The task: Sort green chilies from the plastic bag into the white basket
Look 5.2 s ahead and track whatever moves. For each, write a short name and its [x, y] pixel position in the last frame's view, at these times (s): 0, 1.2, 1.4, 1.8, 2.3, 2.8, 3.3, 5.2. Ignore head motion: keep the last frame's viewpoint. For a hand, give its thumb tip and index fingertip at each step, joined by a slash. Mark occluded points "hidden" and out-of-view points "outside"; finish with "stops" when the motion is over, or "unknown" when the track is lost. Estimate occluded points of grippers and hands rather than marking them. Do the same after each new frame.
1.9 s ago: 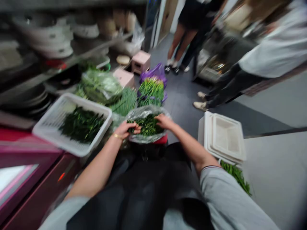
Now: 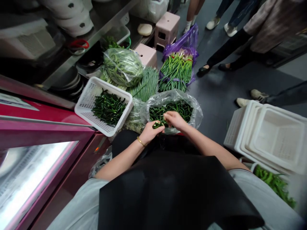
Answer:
bunch of green chilies: [157, 125] [159, 101] [154, 111] [143, 113] [157, 115] [153, 115] [166, 114] [100, 100]
left hand: [166, 128]/[163, 128] [162, 105]/[162, 104] [160, 114]/[157, 115] [152, 114]/[150, 114] [166, 115]/[161, 114] [163, 115]/[160, 114] [170, 123]/[167, 121] [109, 101]/[99, 95]
right hand: [163, 114]/[163, 122] [165, 101]/[163, 104] [159, 111]/[158, 113] [162, 111]/[161, 110] [166, 107]/[164, 107] [171, 112]/[174, 111] [168, 111]/[170, 115] [175, 116]/[174, 113]

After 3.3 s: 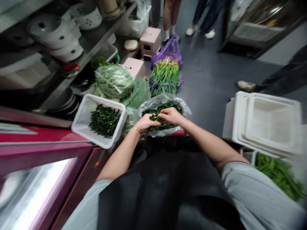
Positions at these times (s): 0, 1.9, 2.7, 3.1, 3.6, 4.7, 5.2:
bunch of green chilies: [154, 118] [90, 116] hidden hidden hidden hidden hidden
bunch of green chilies: hidden hidden [139, 120] [150, 124] [148, 132] [152, 121] [153, 127]
left hand: [159, 126]/[156, 124] [99, 115]/[88, 111] [140, 119]/[140, 117] [153, 116]/[153, 120] [154, 125]/[152, 128] [160, 117]/[157, 120] [159, 128]/[159, 131]
right hand: [155, 115]/[159, 119] [163, 118]/[163, 116] [150, 119]/[151, 120] [152, 127]/[158, 132] [151, 117]/[153, 119] [159, 115]/[159, 115] [154, 120]/[160, 127]

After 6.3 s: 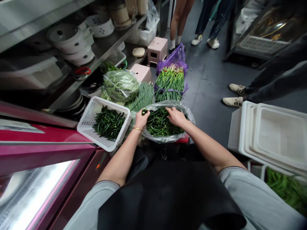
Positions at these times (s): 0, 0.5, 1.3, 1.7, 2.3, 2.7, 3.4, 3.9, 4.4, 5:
bunch of green chilies: [144, 112] [162, 131] [150, 115] [154, 110] [158, 112] [154, 121] [157, 122] [154, 124] [160, 120] [147, 115]
left hand: [151, 111]/[148, 113] [170, 127]/[166, 128] [158, 115]/[157, 116] [163, 114]/[159, 114] [167, 114]/[164, 113] [162, 122]/[160, 120] [165, 118]/[161, 118] [159, 121]/[158, 120] [169, 120]/[165, 120] [153, 117]/[152, 116]
right hand: [167, 114]/[166, 109] [168, 130]/[171, 132] [167, 120]/[167, 117] [168, 116]/[168, 113] [167, 111]/[164, 111] [165, 130]/[169, 133] [168, 117]/[169, 117] [171, 120]/[171, 120] [165, 112]/[165, 114] [157, 125]/[156, 125]

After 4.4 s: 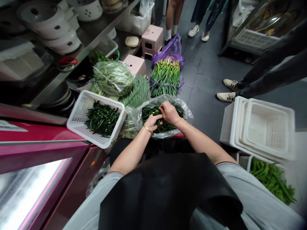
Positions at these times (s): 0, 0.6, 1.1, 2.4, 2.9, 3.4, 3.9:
bunch of green chilies: [156, 116] [142, 112] [154, 109] [119, 80] [155, 126] [144, 104] [154, 115]
left hand: [165, 116]/[161, 116] [149, 113]/[147, 112] [161, 109]/[157, 107] [129, 85]/[126, 80] [165, 129]/[162, 126] [152, 106]/[149, 104] [158, 117]/[158, 112]
right hand: [161, 108]/[161, 110] [152, 121]/[152, 121] [174, 109]/[174, 109] [172, 118]/[174, 120] [162, 126]/[164, 126] [168, 104]/[164, 97] [164, 112]/[164, 114]

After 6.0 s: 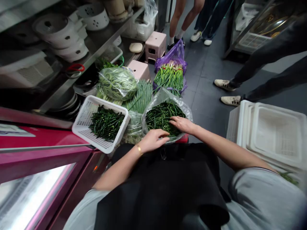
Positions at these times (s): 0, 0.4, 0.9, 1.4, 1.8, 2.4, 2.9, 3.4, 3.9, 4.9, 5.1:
bunch of green chilies: hidden hidden [160, 121] [159, 127] [156, 125] [150, 116] [154, 123] [163, 120] [155, 121] [161, 124] [158, 122]
left hand: [164, 137]/[165, 134] [161, 118]/[161, 119] [163, 122]/[163, 123] [162, 128]/[161, 129] [165, 125]/[163, 126] [158, 115]/[158, 115] [157, 118]/[160, 121] [171, 121]/[166, 123] [163, 122]/[159, 123] [168, 123]/[164, 124] [165, 117]/[160, 120]
right hand: [175, 123]/[170, 123] [169, 110]/[171, 110] [161, 116]/[161, 118] [162, 120]/[167, 125] [165, 117]/[165, 113] [165, 116]/[163, 114] [165, 117]/[166, 116] [168, 114]/[167, 115] [165, 117]/[169, 119] [168, 123]/[169, 126] [166, 121]/[165, 120]

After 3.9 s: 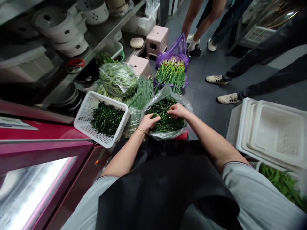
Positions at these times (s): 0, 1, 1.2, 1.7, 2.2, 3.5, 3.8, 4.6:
bunch of green chilies: [154, 117] [160, 120] [157, 118] [157, 124] [153, 115] [153, 117] [158, 118] [154, 113]
left hand: [162, 118]/[159, 118] [168, 118]/[164, 119] [165, 112]/[159, 116] [162, 124]/[159, 125] [161, 114]/[161, 115] [163, 115]/[158, 117] [167, 120]/[163, 123] [164, 114]/[162, 114]
right hand: [165, 113]/[168, 115] [167, 118]/[169, 122] [166, 116]/[164, 116] [174, 110]/[176, 113] [176, 105]/[176, 107] [169, 113]/[171, 117] [166, 115]/[168, 120] [178, 109]/[178, 111]

